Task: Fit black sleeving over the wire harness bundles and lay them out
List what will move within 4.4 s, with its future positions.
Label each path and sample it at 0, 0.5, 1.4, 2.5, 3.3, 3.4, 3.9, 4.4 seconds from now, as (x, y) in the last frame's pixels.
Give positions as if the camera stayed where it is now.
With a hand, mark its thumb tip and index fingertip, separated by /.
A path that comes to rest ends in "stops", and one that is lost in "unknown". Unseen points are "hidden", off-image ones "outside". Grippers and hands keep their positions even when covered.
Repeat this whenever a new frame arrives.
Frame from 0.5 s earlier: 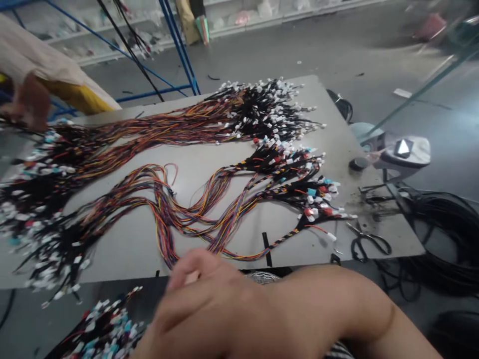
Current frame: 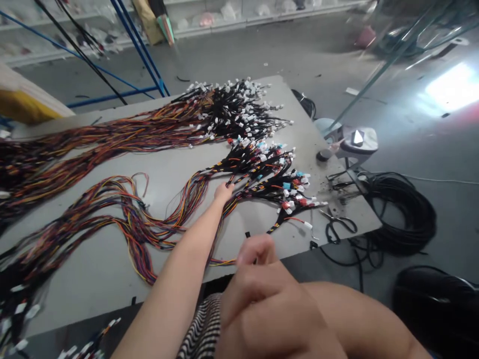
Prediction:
multicolored wire harness with connectors: (275, 226) (275, 226) hidden (355, 176) (356, 176) (353, 176) (347, 176) (348, 175)
thin metal rod with bent tip: (312, 239) (312, 239) (312, 239) (312, 239) (312, 239) (312, 239) (300, 211) (296, 208)

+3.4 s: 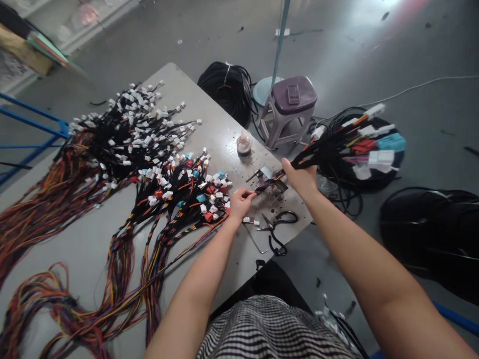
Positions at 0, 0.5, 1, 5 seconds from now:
thin metal rod with bent tip: (252, 239) (246, 230) (241, 229) (260, 194)
right hand: (281, 158)/(288, 168) (254, 241)/(252, 237) (249, 241)/(247, 234) unknown

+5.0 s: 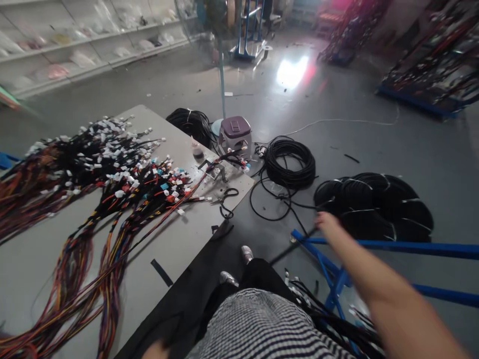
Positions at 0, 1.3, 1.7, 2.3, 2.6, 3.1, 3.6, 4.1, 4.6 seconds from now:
black sleeving tube: hidden (250, 249) (244, 230) (246, 271) (226, 277) (208, 264) (225, 199) (230, 158) (229, 163)

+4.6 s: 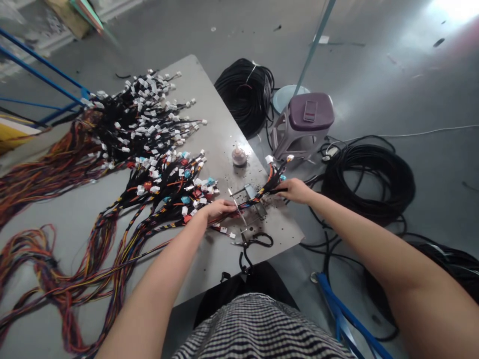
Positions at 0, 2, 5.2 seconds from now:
multicolored wire harness with connectors: (260, 193) (256, 196) (78, 310)
black sleeving tube: (278, 190) hidden (130, 286)
left hand: (239, 210)/(240, 211) (237, 218)/(241, 213) outside

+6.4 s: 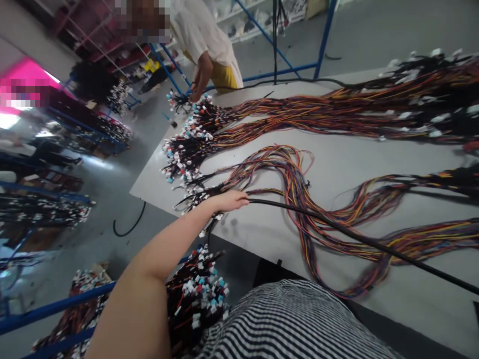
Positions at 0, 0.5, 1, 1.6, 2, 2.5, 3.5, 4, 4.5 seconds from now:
multicolored wire harness with connectors: (329, 223) outside outside outside outside outside outside outside outside
black sleeving tube: (359, 237) (394, 237) (428, 236) outside outside outside outside outside outside

